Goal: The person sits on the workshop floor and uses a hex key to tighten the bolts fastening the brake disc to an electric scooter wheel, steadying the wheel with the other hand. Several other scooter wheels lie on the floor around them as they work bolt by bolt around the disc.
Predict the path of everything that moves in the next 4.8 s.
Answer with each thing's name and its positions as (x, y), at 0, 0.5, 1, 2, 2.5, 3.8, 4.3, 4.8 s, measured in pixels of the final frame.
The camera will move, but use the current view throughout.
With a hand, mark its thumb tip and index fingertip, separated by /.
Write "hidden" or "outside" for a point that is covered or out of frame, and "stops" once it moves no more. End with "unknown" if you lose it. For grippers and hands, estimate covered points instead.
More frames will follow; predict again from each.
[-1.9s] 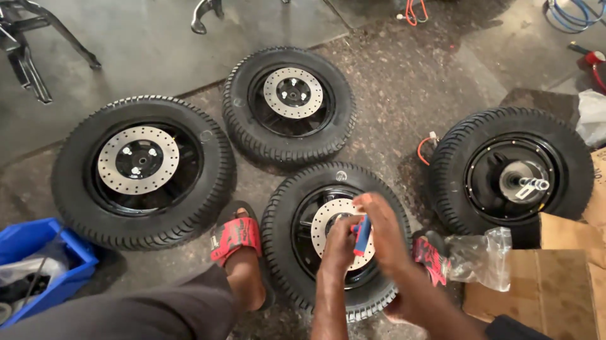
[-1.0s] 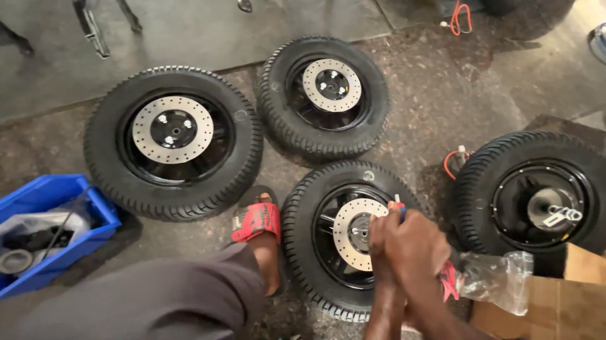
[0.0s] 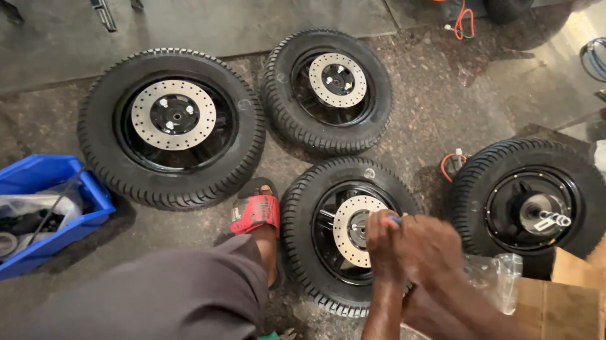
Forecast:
blue and red T-handle hex key: (393, 220) (399, 237) (401, 257) (397, 239) (395, 235) (390, 256) (381, 243) (370, 244)
left hand: (400, 222)/(392, 218) (400, 226)/(391, 224) (397, 226)/(394, 226) (401, 228)/(396, 226) (406, 230)/(390, 227) (389, 230)/(388, 236) (390, 240)/(384, 223) (391, 224)/(384, 221)
right hand: (388, 231)/(401, 228) (394, 241)/(396, 207) (412, 261)/(393, 240) (415, 240)/(377, 217) (409, 249)/(387, 215) (382, 209)/(383, 236) (382, 261)/(380, 219) (367, 258)/(366, 227)

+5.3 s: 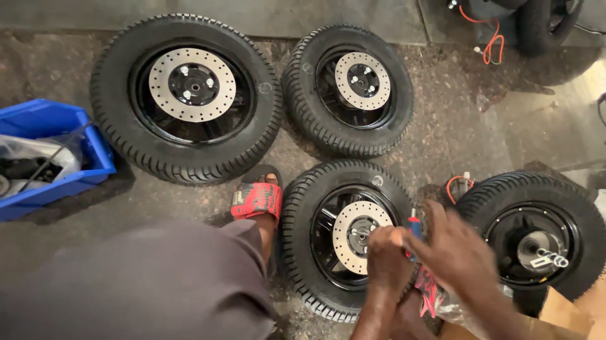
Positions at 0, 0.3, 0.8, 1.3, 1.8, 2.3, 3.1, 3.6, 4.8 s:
blue and red T-handle hex key: (414, 229) (407, 247) (393, 254) (391, 251) (412, 245) (394, 250) (409, 250) (407, 242) (403, 222)
left hand: (415, 240)/(407, 238) (427, 254)/(404, 246) (407, 236)/(397, 238) (405, 236)/(396, 234) (406, 234)/(397, 244) (403, 235)/(397, 242) (410, 233)/(404, 241) (418, 236)/(403, 238) (409, 235)/(404, 234)
right hand: (411, 224)/(433, 223) (418, 264)/(398, 219) (408, 242)/(413, 238) (397, 267)/(401, 239) (426, 243)/(441, 249) (409, 244)/(418, 261) (420, 225)/(419, 258) (400, 261)/(416, 249) (401, 218)/(418, 238)

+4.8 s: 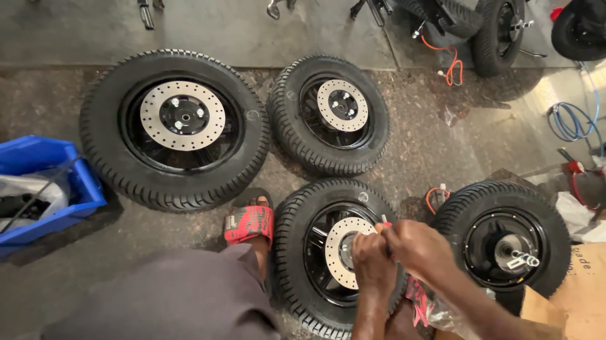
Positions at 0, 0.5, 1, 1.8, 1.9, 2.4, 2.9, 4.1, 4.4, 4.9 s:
blue and red T-handle hex key: (386, 229) (386, 241) (387, 253) (390, 253) (390, 253) hidden hidden (393, 254) (390, 256) (397, 244)
left hand: (393, 241)/(388, 240) (396, 246)/(390, 244) (392, 246)/(389, 243) (377, 256)/(373, 240) (373, 250)/(373, 237) (438, 229)/(413, 213) (435, 233)/(421, 220) (389, 251)/(387, 246) (383, 254)/(386, 248) (380, 240)/(382, 232)
right hand: (384, 225)/(401, 243) (399, 254)/(392, 243) (400, 259)/(397, 250) (388, 257)/(399, 249) (384, 253)/(394, 246) (375, 253)/(386, 255) (386, 246)/(396, 251) (394, 250)/(405, 237) (393, 264)/(397, 247) (390, 240)/(401, 237)

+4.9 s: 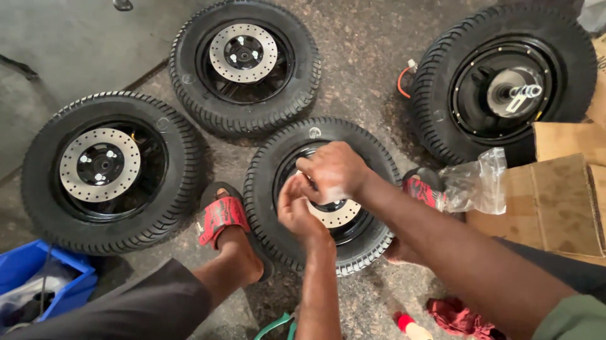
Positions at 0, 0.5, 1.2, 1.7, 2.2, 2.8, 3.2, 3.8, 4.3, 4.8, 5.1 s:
blue and red T-handle hex key: (311, 183) hidden hidden (303, 175) (340, 146) (340, 167) (343, 168) (347, 160) (349, 156) (346, 154) (358, 150)
left hand: (299, 185)/(304, 173) (338, 142)/(325, 143) (314, 144)/(306, 141) (293, 165)/(297, 164) (361, 173)/(365, 173) (386, 218)/(378, 220) (372, 208)/(370, 213) (370, 203)/(370, 208) (364, 201)/(365, 203) (324, 172)/(312, 171) (359, 157)/(342, 155)
right hand: (301, 183)/(312, 174) (304, 181)/(312, 178) (299, 194)/(306, 179) (320, 198)/(315, 190) (324, 154)/(328, 112) (336, 161)/(339, 173) (330, 170)/(333, 166) (330, 183)/(333, 174) (325, 182)/(336, 174) (340, 183)/(330, 158) (365, 168)/(355, 146)

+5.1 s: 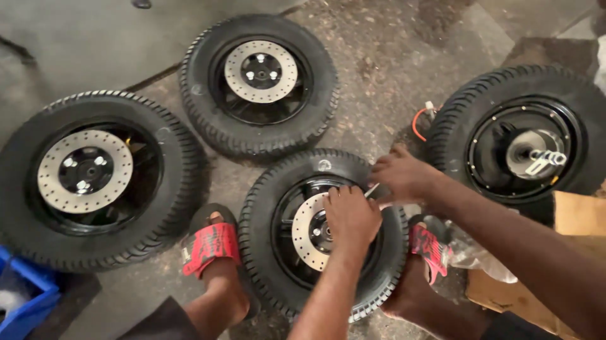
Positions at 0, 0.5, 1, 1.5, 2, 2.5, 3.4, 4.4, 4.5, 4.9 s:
blue and red T-handle hex key: (372, 190) (371, 190) (372, 192) (382, 206) (376, 213) (368, 208) (373, 195) (363, 210) stops
left hand: (373, 198)/(355, 193) (369, 204)/(361, 196) (366, 203)/(361, 202) (363, 212)/(362, 207) (357, 217)/(356, 213) (359, 213)/(356, 210) (358, 200)/(362, 195) (358, 222)/(361, 219) (354, 225)/(359, 220) (350, 227)/(355, 221)
right hand: (377, 210)/(369, 185) (370, 203)/(379, 191) (370, 203)/(378, 193) (369, 212)/(381, 208) (367, 215)/(380, 215) (362, 215)/(377, 213) (366, 201)/(382, 201) (367, 221)/(369, 204) stops

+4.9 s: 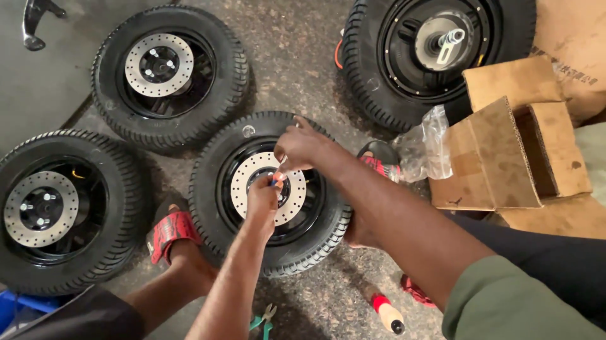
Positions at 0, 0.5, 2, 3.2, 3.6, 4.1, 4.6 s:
blue and red T-handle hex key: (279, 170) (281, 169) (286, 171) (286, 169) (291, 172) (292, 174) (289, 179)
left hand: (279, 187)/(283, 180) (283, 186)/(285, 177) (284, 181)/(285, 181) (283, 178)/(278, 183) (290, 182)/(283, 184) (293, 186)/(289, 190) (289, 189)/(289, 185)
right hand: (283, 176)/(282, 163) (285, 174)/(283, 162) (289, 178)/(289, 165) (290, 179)/(297, 167) (294, 182)/(304, 171) (287, 188)/(303, 175) (289, 180)/(307, 169)

